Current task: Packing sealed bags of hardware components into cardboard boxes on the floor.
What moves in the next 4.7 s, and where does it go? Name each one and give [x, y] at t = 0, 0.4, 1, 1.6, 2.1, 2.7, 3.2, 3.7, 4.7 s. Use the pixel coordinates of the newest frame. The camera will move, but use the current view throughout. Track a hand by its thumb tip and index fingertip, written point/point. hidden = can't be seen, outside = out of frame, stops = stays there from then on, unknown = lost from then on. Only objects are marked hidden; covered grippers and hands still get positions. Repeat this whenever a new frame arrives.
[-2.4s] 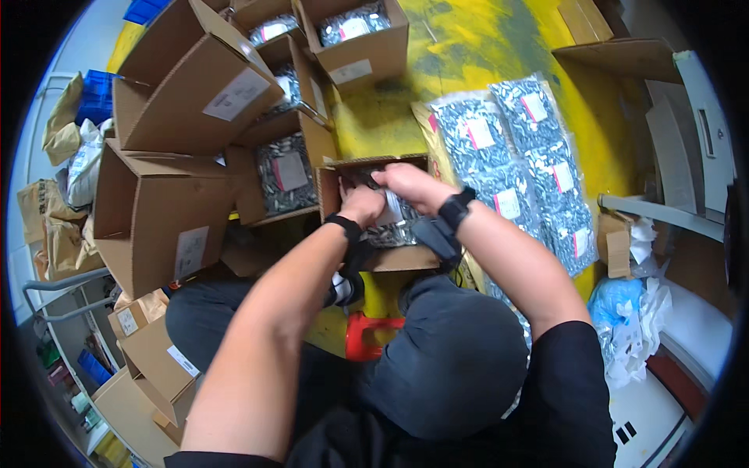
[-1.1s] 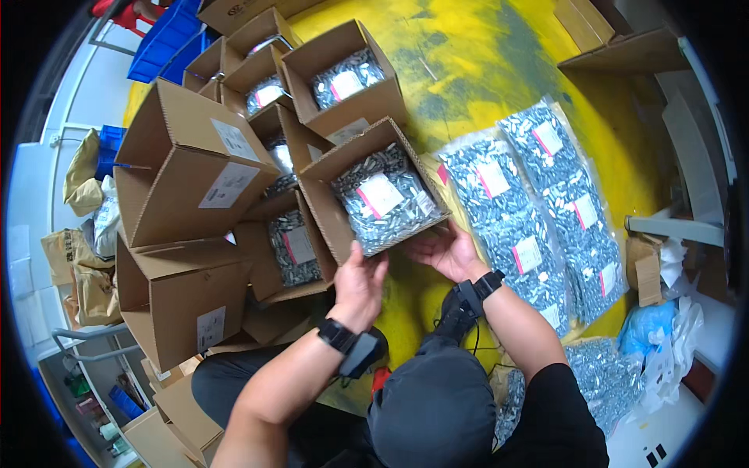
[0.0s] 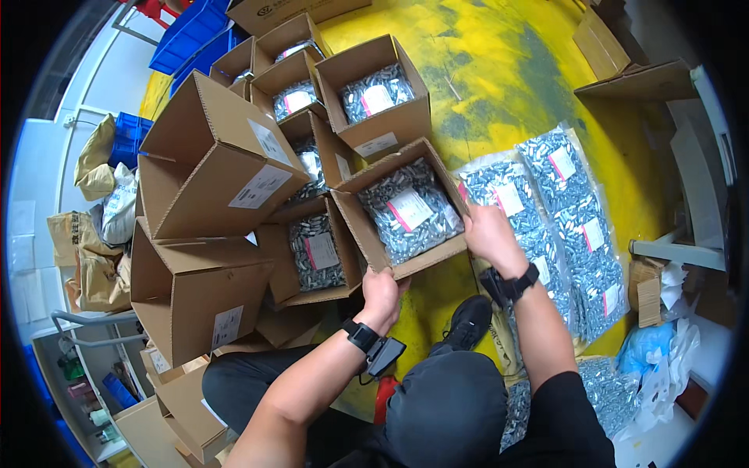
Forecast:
open cardboard box: [400, 211] [406, 206] [384, 141] [367, 74] [376, 77] stops
open cardboard box: [217, 161] [217, 161] [217, 161] [217, 161] [217, 161] [305, 79] [400, 221] stops
clear bag of metal parts: [410, 211] [410, 205] [388, 145] [372, 73] [373, 64] stops
clear bag of metal parts: [541, 264] [541, 264] [541, 264] [541, 264] [541, 264] [541, 264] [541, 264] [525, 257] [503, 287]
left hand: [389, 263]/[391, 252] [371, 257]/[392, 246] [341, 183]/[369, 170] [323, 107]/[353, 96] [345, 149]/[319, 116] [316, 209]/[306, 194] [404, 265]/[397, 260] [493, 293]/[490, 293] [452, 245]/[451, 226]
right hand: [456, 213]/[469, 214] [485, 234]/[452, 233] [458, 173]/[421, 172] [428, 90]/[400, 87] [458, 158]/[444, 158] [597, 309]/[588, 297] [535, 276]/[530, 274] [532, 243]/[544, 236] [536, 261]/[535, 215]

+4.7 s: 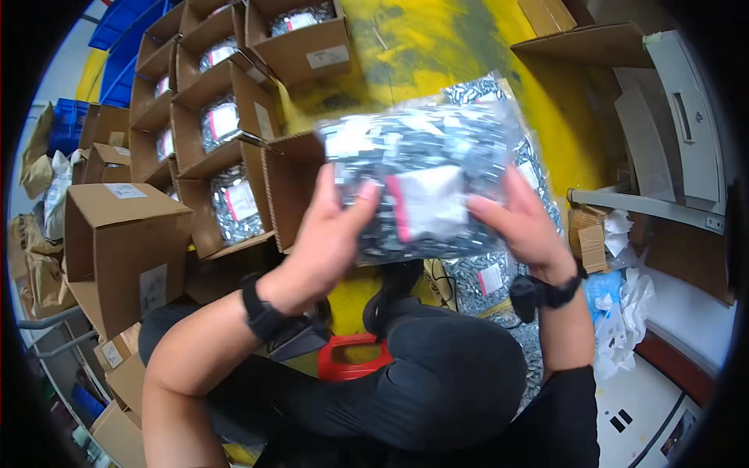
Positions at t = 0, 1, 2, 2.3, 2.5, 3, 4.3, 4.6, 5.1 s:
clear bag of metal parts: [421, 187] [333, 183] [372, 148] [372, 148] [372, 148] [372, 148] hidden hidden hidden
clear bag of metal parts: [435, 136] [435, 136] [435, 136] [427, 134] [412, 131] [491, 174] [333, 185] [344, 185] [333, 181]
left hand: [374, 179]/[374, 163] [331, 189]/[318, 173] [421, 163]/[410, 170] [399, 149]/[384, 160] [380, 148]/[366, 160] [446, 146]/[459, 162] [313, 185]/[307, 179] [348, 189]/[347, 178] [437, 233]/[435, 236]
right hand: [470, 197]/[468, 152] [357, 192]/[362, 178] [437, 149]/[455, 145] [440, 136]/[454, 141] [424, 126]/[422, 126] [514, 188]/[515, 166] [355, 180]/[367, 165] [456, 183]/[435, 181] [462, 204]/[481, 190]

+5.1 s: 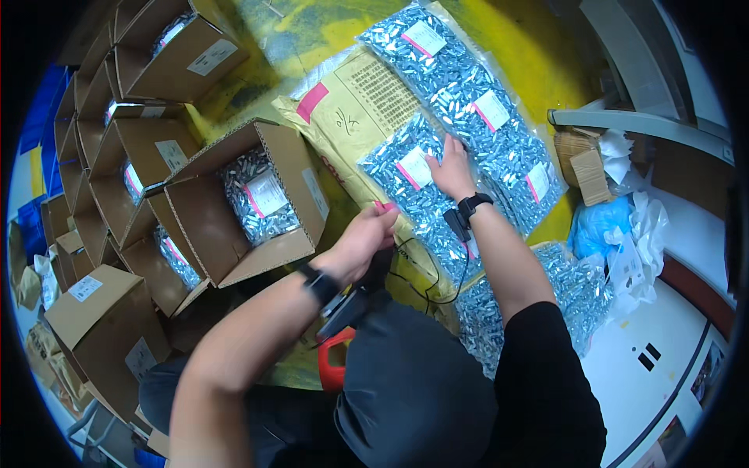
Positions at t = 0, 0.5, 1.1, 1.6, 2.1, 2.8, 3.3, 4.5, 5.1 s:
open cardboard box: [246, 202] [246, 202] [246, 202] [246, 202] [246, 202] [246, 202] [209, 154] [180, 77] [180, 77]
open cardboard box: [105, 333] [105, 333] [105, 333] [105, 333] [105, 333] [105, 333] [105, 333] [105, 333] [108, 238]
clear bag of metal parts: [410, 168] [415, 176] [462, 190] [266, 229] [270, 195] [271, 188] [233, 151] [170, 78] [170, 78]
left hand: [397, 211]/[398, 213] [402, 178]/[397, 181] [416, 196]/[413, 166] [220, 237]/[231, 214] [255, 196]/[237, 185] [274, 264]/[303, 267] [242, 192]/[261, 166] [112, 338]/[104, 304] [178, 351]/[171, 331]
right hand: [427, 157]/[446, 134] [427, 162]/[437, 152] [511, 195]/[500, 153] [301, 230]/[285, 191] [281, 210]/[288, 163] [354, 210]/[338, 219] [314, 141]/[288, 152] [385, 130]/[367, 138] [487, 202]/[467, 194]

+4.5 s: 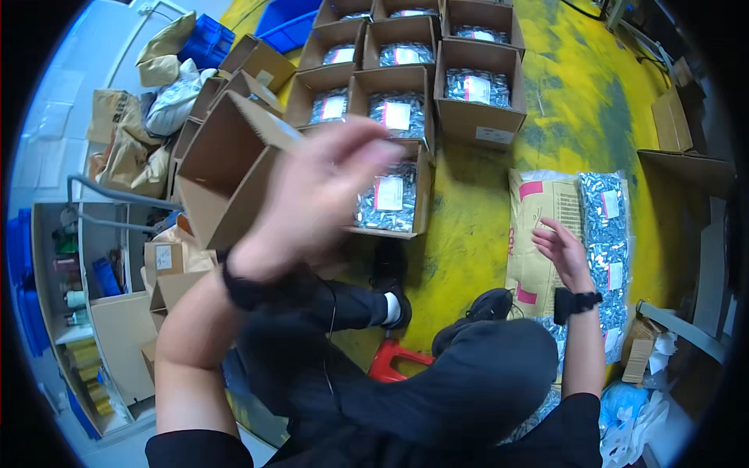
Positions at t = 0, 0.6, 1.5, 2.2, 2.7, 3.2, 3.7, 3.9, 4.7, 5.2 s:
open cardboard box: [234, 170] [460, 124] [450, 164] stops
clear bag of metal parts: hidden hidden [528, 315] [531, 315] [534, 304] [552, 267] [473, 194] [458, 188] [496, 190] [496, 190]
left hand: [388, 156]/[391, 136] [418, 219]/[425, 204] [513, 274]/[507, 271] [509, 303]/[501, 294] [520, 292]/[518, 287] [541, 241]/[541, 235] [441, 163]/[451, 178] [437, 165]/[443, 179] [472, 202]/[473, 203] [516, 313]/[512, 304]
right hand: [557, 223]/[542, 221] [577, 303]/[568, 294] [541, 333]/[531, 346] [544, 333]/[551, 336] [538, 320]/[541, 313] [577, 282]/[571, 260] [494, 171]/[478, 165] [471, 167]/[460, 164] [548, 324]/[541, 328] [533, 349]/[522, 352]

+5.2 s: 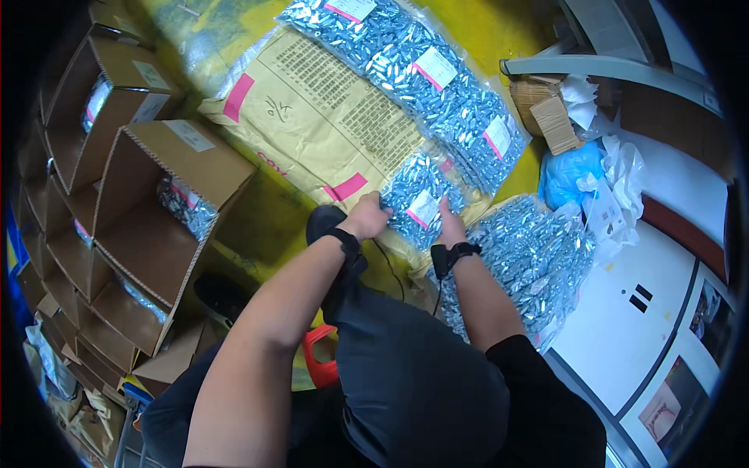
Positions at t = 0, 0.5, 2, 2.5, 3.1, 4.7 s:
clear bag of metal parts: [421, 202] [358, 174] [183, 276] [167, 222] [179, 212] [179, 212]
clear bag of metal parts: [429, 73] [429, 73] [429, 73] [429, 73] [416, 69] [388, 159]
left hand: [389, 207]/[378, 198] [327, 153]/[318, 148] [149, 266]/[170, 229] [149, 216]/[167, 203] [171, 204]/[178, 197] [347, 146]/[363, 151]
right hand: [446, 198]/[439, 206] [387, 197]/[375, 202] [226, 199]/[197, 162] [164, 184]/[165, 163] [400, 79]/[411, 69] [414, 147]/[402, 144]

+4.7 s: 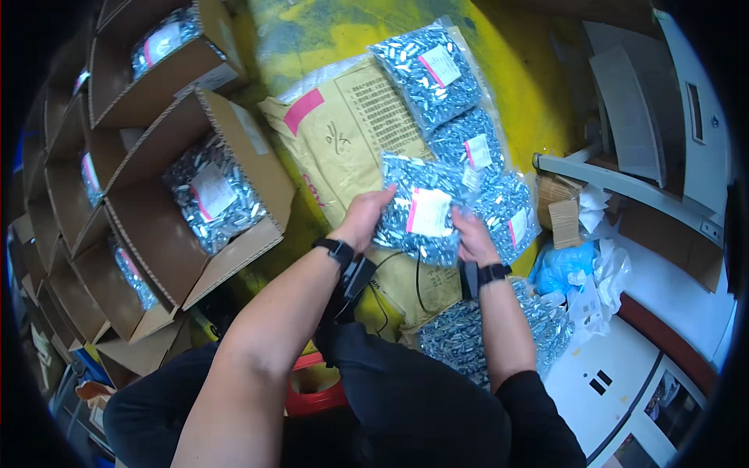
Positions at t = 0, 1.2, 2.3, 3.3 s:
open cardboard box: [199, 197] [199, 197] [199, 197] [195, 174]
clear bag of metal parts: [425, 211] [218, 197] [218, 197] [209, 177]
left hand: [390, 186]/[401, 195] [225, 220]/[217, 200] [205, 285]/[244, 295] [189, 234]/[218, 202]
right hand: [449, 207]/[437, 200] [272, 202]/[275, 176] [290, 183]/[302, 168] [304, 171]/[264, 176]

